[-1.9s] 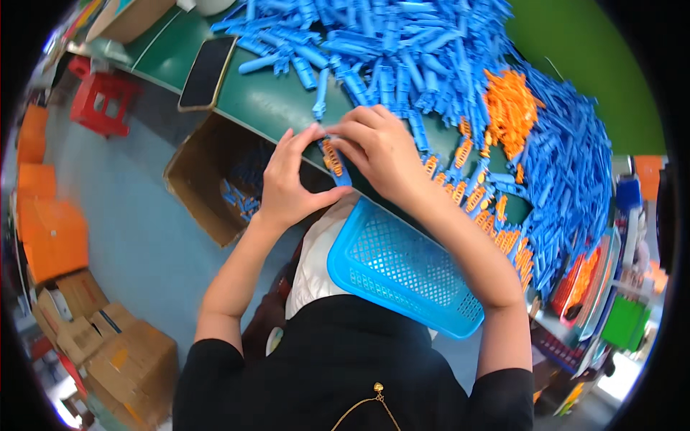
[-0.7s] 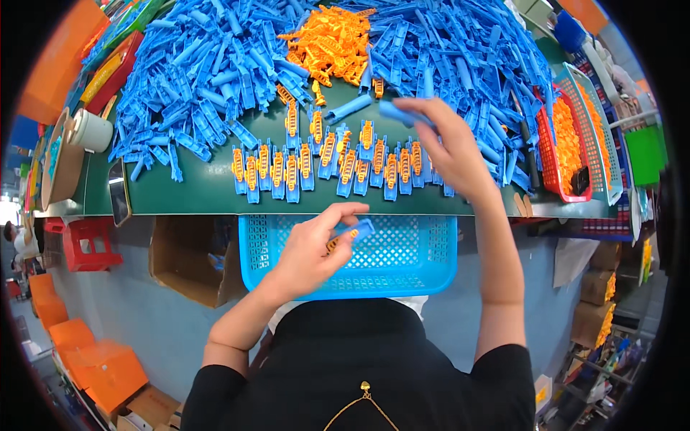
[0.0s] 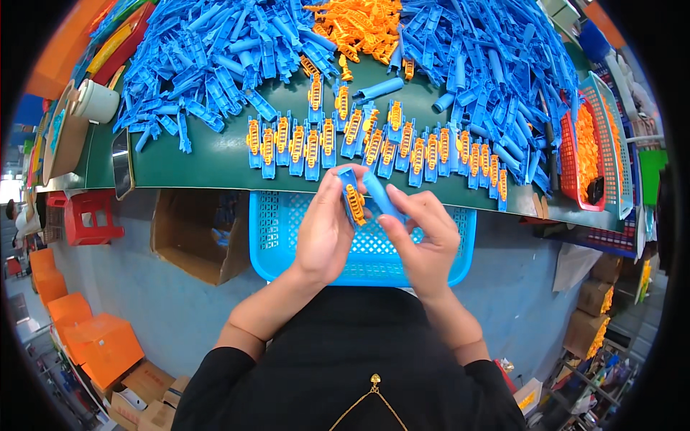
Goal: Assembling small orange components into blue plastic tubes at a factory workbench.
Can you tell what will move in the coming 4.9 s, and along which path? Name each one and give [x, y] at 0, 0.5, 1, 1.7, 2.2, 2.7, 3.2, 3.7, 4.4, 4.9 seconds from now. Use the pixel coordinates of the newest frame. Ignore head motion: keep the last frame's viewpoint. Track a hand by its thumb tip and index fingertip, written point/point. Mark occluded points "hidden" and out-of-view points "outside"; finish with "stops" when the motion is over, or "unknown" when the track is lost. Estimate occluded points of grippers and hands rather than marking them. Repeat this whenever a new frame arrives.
blue half-shell with orange insert: [353, 197] [356, 196] [349, 207] [361, 205] [354, 224] [302, 218] stops
blue plastic tube cover: [381, 197] [363, 193] [350, 203] [363, 203] [353, 222] [302, 218] stops
blue half-shell with orange insert: [253, 141] [253, 141] [253, 141] [253, 141] [253, 141] [253, 141] [212, 153] [300, 167] [324, 180] [344, 195]
blue plastic tube cover: [379, 89] [379, 89] [379, 89] [379, 89] [379, 89] [379, 89] [387, 79] [370, 152] [327, 220] [370, 189]
left hand: [330, 176]/[360, 168] [344, 190]/[358, 170] [335, 202]/[331, 178] [344, 213]/[355, 188] [373, 238]/[363, 234] [251, 150]/[241, 156] [225, 150]/[216, 144] [300, 154]/[319, 132] [317, 168]/[329, 153] [340, 186]/[342, 159]
right hand: [379, 221]/[388, 189] [366, 220]/[370, 188] [355, 235]/[366, 204] [368, 208]/[369, 200] [365, 227]/[375, 215] [400, 91]/[407, 91] [388, 80]/[393, 64] [384, 143]/[367, 129] [343, 228]/[337, 198] [377, 197]/[371, 167]

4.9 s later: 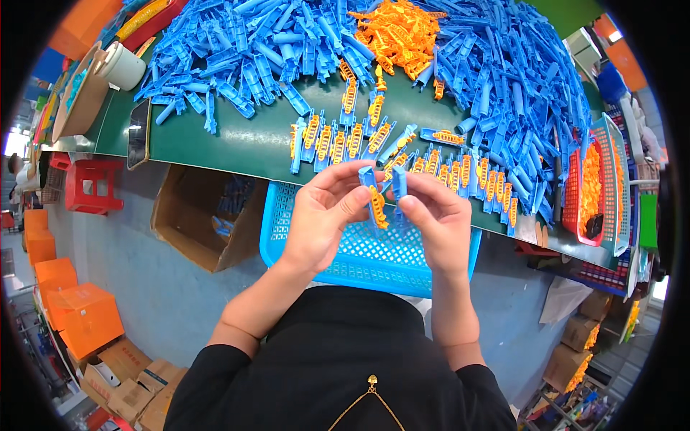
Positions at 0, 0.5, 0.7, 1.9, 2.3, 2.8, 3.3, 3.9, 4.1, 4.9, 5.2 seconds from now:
blue half-shell with orange insert: [373, 197] [377, 201] [368, 213] [386, 205] [378, 214] [370, 233] stops
blue plastic tube cover: [400, 194] [386, 198] [371, 211] [388, 203] [379, 212] [370, 233] stops
blue half-shell with orange insert: [310, 135] [310, 135] [310, 135] [310, 135] [310, 135] [310, 135] [298, 140] [337, 170] [352, 165] [362, 178] [367, 182]
blue plastic tube cover: hidden hidden hidden hidden hidden [465, 123] [465, 114] [473, 106] [384, 168] [366, 174] [368, 178]
left hand: [368, 189]/[371, 164] [379, 203]/[373, 176] [372, 198]/[372, 177] [377, 215]/[386, 185] [389, 225]/[386, 216] [351, 216]/[347, 212] [283, 143]/[290, 131] [334, 148]/[358, 137] [343, 152]/[364, 139] [353, 164]/[362, 145] [355, 183]/[353, 156]
right hand: [401, 204]/[398, 175] [390, 209]/[385, 183] [379, 218]/[375, 188] [387, 213]/[392, 199] [399, 217]/[400, 209] [434, 185]/[430, 182] [471, 125]/[464, 110] [474, 114]/[471, 93] [386, 184]/[388, 152] [371, 200]/[385, 164] [381, 202]/[393, 183]

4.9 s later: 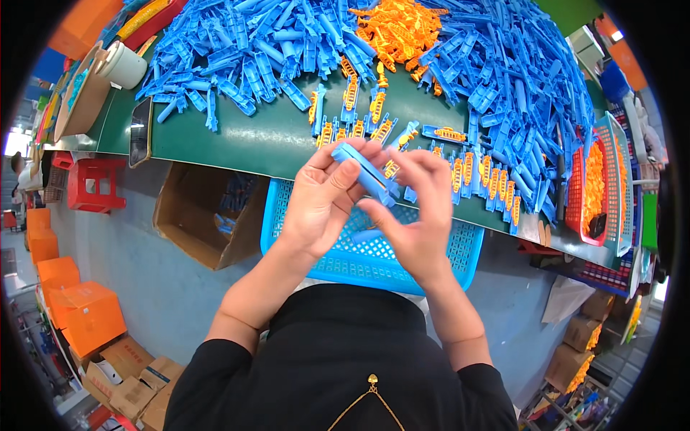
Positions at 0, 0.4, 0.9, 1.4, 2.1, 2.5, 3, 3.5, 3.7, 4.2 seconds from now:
blue half-shell with orange insert: [362, 176] [368, 180] [378, 186] [387, 188] [372, 204] [376, 202] [376, 220] [391, 244] stops
blue plastic tube cover: [367, 171] [368, 176] [380, 184] [389, 187] [372, 202] [376, 202] [376, 220] [391, 244] stops
blue half-shell with orange insert: [317, 109] [317, 109] [317, 109] [317, 109] [317, 109] [317, 109] [317, 109] [321, 99] [333, 127] [364, 168]
blue plastic tube cover: hidden hidden hidden hidden hidden hidden hidden [481, 103] [484, 88] [395, 163]
left hand: [354, 162]/[362, 142] [355, 181]/[353, 153] [358, 192]/[376, 168] [367, 196]/[380, 173] [386, 210]/[379, 220] [361, 199]/[375, 196] [348, 211]/[353, 195] [317, 109]/[326, 96] [340, 118]/[357, 118] [351, 144]/[371, 132]
right hand: [371, 198]/[386, 161] [382, 200]/[394, 181] [385, 201]/[392, 178] [387, 201]/[393, 187] [397, 216]/[400, 200] [384, 216]/[387, 186] [388, 225]/[388, 200] [482, 112]/[478, 100] [480, 98]/[478, 91] [393, 181]/[399, 138]

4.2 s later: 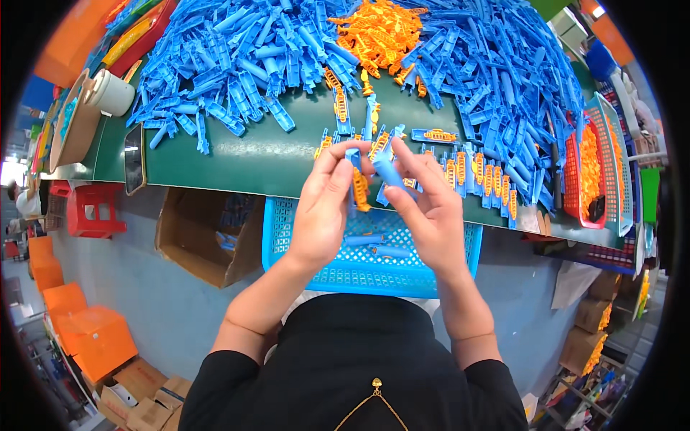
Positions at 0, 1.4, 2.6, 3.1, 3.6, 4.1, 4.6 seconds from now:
blue half-shell with orange insert: [357, 181] [370, 201] [377, 213] [385, 233] [416, 204] [389, 248] [389, 248]
blue plastic tube cover: [387, 172] [369, 197] [380, 210] [385, 233] [415, 204] [389, 248] [389, 248]
blue half-shell with orange insert: [342, 109] [342, 109] [342, 109] [342, 109] [342, 109] [340, 114] [290, 119]
left hand: [342, 159]/[361, 144] [367, 216]/[366, 189] [377, 216]/[380, 221] [356, 210]/[355, 201] [396, 218]/[402, 191] [334, 120]/[338, 110] [302, 117]/[312, 108]
right hand: [387, 191]/[389, 147] [385, 218]/[393, 186] [388, 213]/[391, 188] [400, 244]/[404, 222] [421, 219]/[434, 197] [430, 112]/[437, 106] [457, 94]/[456, 69]

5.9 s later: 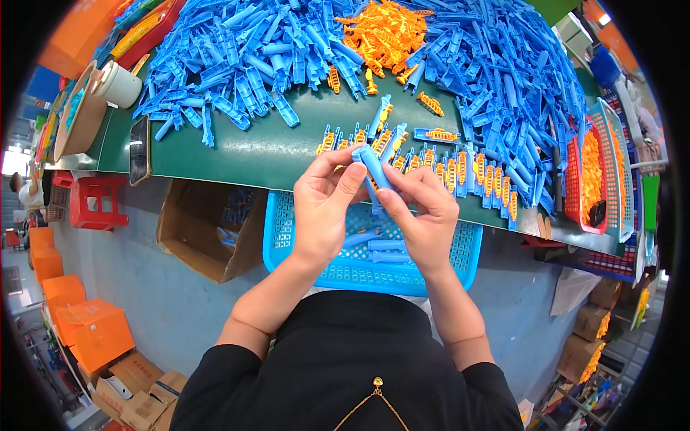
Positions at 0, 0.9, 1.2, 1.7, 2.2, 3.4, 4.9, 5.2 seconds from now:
blue half-shell with orange insert: [370, 180] [368, 189] [365, 196] [378, 191] [367, 206] [371, 236] stops
blue plastic tube cover: [374, 172] [368, 184] [364, 193] [377, 189] [367, 204] [371, 236] stops
blue half-shell with orange insert: [327, 143] [327, 143] [327, 143] [327, 143] [327, 143] [314, 152] [365, 189] [359, 180]
blue plastic tube cover: hidden hidden hidden hidden hidden hidden [401, 178] [371, 181]
left hand: [357, 166]/[361, 148] [352, 178]/[351, 156] [362, 208]/[357, 188] [371, 205]/[373, 180] [378, 211]/[374, 203] [310, 167]/[300, 156] [350, 185]/[354, 162] [359, 193]/[360, 170]
right hand: [381, 195]/[385, 166] [371, 208]/[382, 178] [377, 209]/[381, 180] [390, 198]/[393, 179] [389, 212]/[390, 193] [448, 163]/[445, 155] [390, 192]/[387, 154] [372, 197]/[373, 158]

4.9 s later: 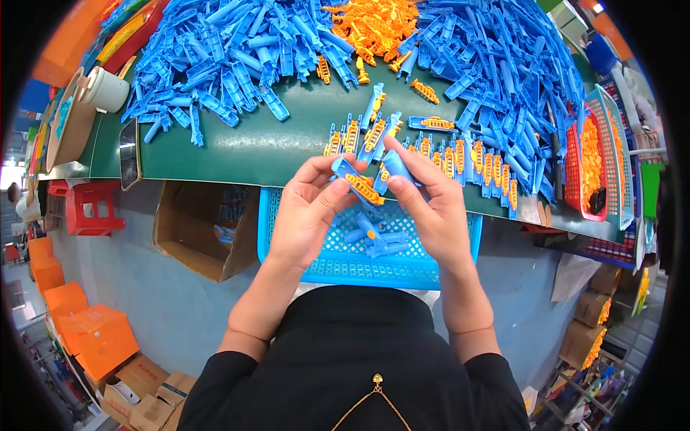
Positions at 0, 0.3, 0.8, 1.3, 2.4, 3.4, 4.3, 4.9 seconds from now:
blue half-shell with orange insert: [359, 182] [353, 173] [365, 186] [359, 194] [369, 198] [392, 242] hidden hidden
blue plastic tube cover: [397, 169] [365, 173] [371, 180] [363, 188] [369, 195] [392, 242] hidden hidden
blue half-shell with orange insert: [334, 144] [334, 144] [334, 144] [334, 144] [334, 144] [328, 153] [353, 183] [370, 181]
blue plastic tube cover: hidden hidden hidden hidden hidden [467, 118] [378, 181] [372, 177]
left hand: [343, 178]/[346, 154] [353, 186]/[353, 162] [360, 187]/[355, 166] [349, 184]/[343, 162] [379, 213]/[375, 186] [306, 173]/[321, 163] [336, 160]/[362, 150] [363, 178]/[368, 155]
right hand: [385, 184]/[380, 144] [367, 190]/[366, 149] [376, 192]/[374, 168] [359, 220]/[373, 180] [398, 210]/[401, 197] [466, 115]/[462, 104] [375, 199]/[372, 161] [378, 203]/[380, 173]

